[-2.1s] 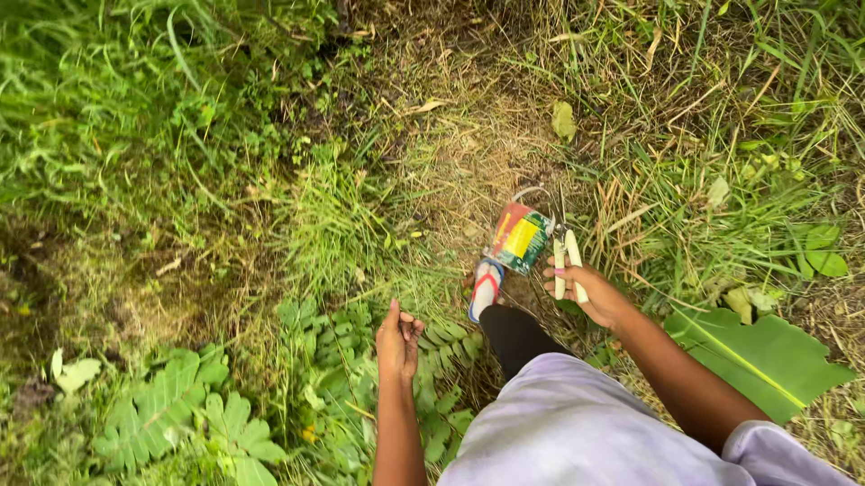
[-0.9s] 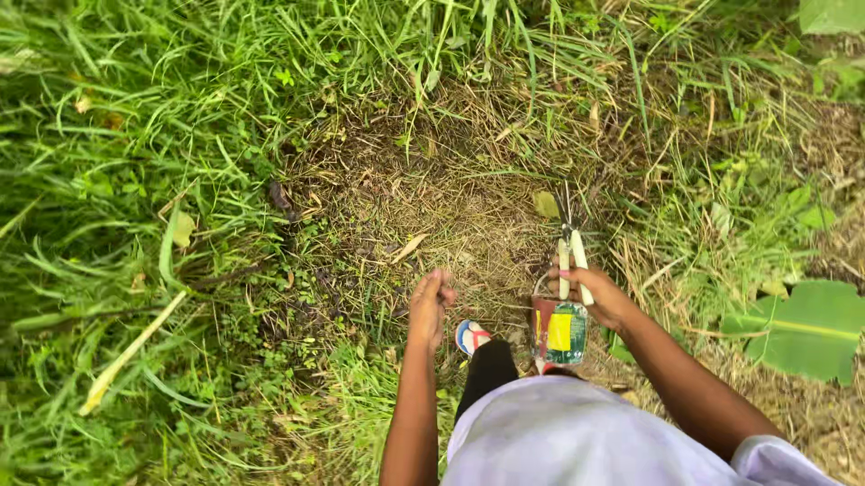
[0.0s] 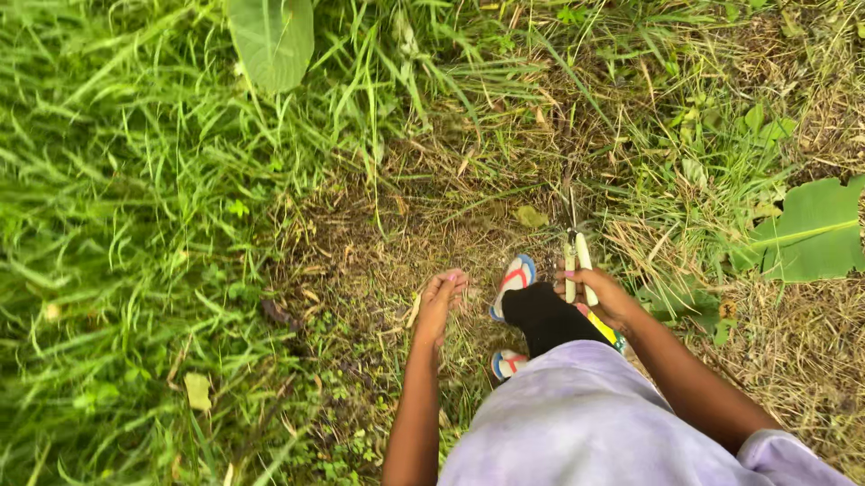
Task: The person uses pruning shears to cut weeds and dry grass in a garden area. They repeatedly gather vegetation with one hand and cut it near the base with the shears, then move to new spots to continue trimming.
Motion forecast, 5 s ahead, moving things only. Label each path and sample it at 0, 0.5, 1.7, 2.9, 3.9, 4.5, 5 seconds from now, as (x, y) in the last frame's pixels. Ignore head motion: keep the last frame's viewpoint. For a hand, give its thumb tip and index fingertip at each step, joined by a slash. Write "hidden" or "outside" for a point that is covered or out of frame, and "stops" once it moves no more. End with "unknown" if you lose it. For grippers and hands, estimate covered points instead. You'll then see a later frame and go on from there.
pruning shears with cream handles: (576, 247) (584, 169) (611, 132) (588, 139) (450, 101) (442, 85) (557, 210)
colorful tin can with handle: (599, 328) (607, 265) (597, 323) stops
left hand: (452, 277)/(461, 273) (483, 154)/(487, 155) (539, 107)/(545, 108) (493, 83)/(486, 60) (392, 58)/(387, 68) (406, 74)/(404, 80) (490, 156)/(491, 157)
right hand: (571, 274)/(558, 268) (577, 190)/(564, 189) (581, 140)/(575, 145) (563, 148)/(557, 148) (444, 109)/(442, 126) (434, 89)/(433, 106) (547, 203)/(536, 211)

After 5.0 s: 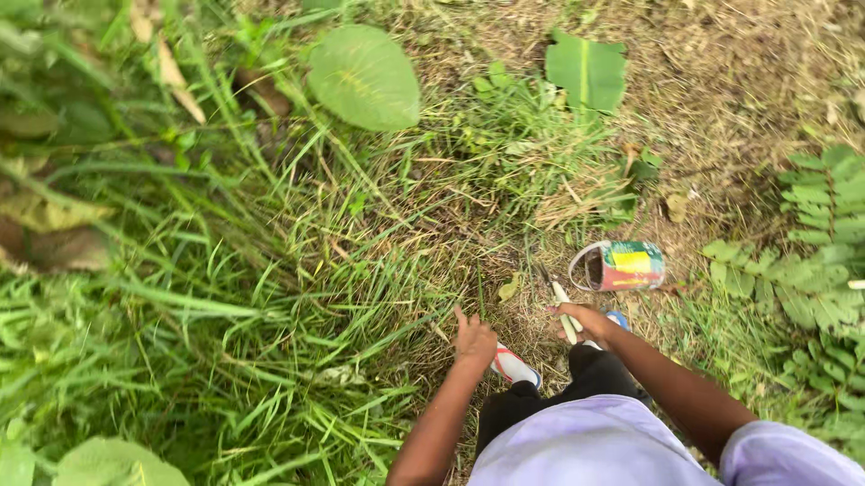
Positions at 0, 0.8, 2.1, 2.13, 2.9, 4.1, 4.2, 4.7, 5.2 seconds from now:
pruning shears with cream handles: (561, 298) (745, 304) outside outside outside outside outside outside outside
left hand: (487, 338)/(485, 335) (637, 308)/(632, 290) (744, 203)/(722, 213) (748, 199)/(726, 211) outside outside outside outside outside
right hand: (554, 307)/(552, 314) (739, 315)/(717, 316) outside outside outside outside outside outside outside

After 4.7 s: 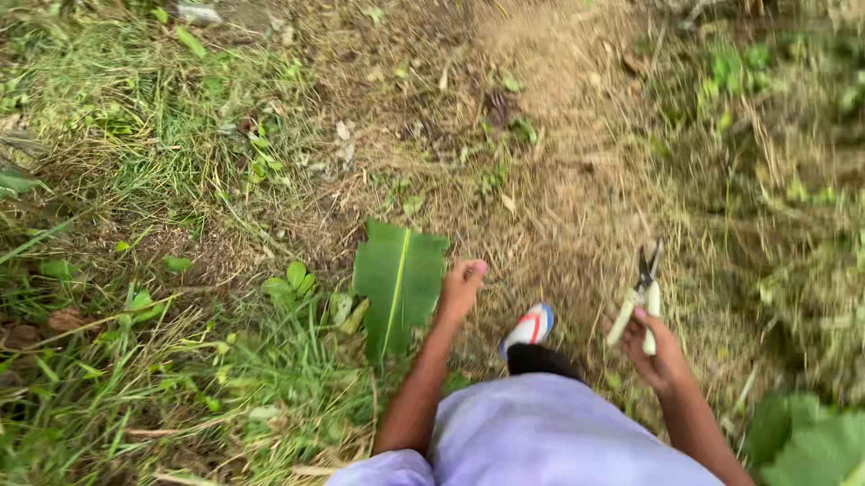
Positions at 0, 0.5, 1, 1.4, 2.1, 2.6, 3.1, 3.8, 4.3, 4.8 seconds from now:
pruning shears with cream handles: (643, 297) (666, 160) (610, 34) outside outside outside outside outside outside outside
left hand: (483, 267)/(483, 264) (542, 176)/(541, 177) (519, 79)/(520, 77) outside outside outside outside outside outside outside
right hand: (641, 311)/(625, 305) (665, 171)/(648, 175) (610, 41)/(598, 51) outside outside outside outside outside outside outside

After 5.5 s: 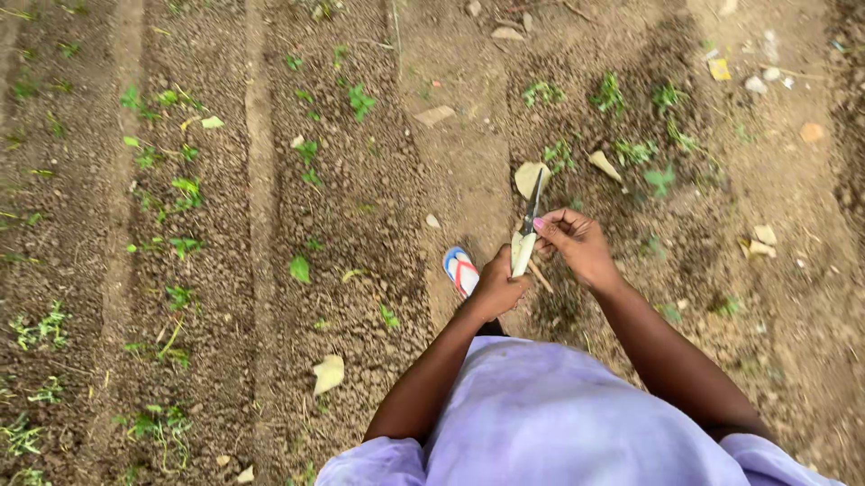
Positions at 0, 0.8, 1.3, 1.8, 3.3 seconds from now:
pruning shears with cream handles: (526, 232) outside outside outside outside
left hand: (525, 277)/(519, 256) outside outside outside outside
right hand: (538, 225)/(537, 224) outside outside outside outside

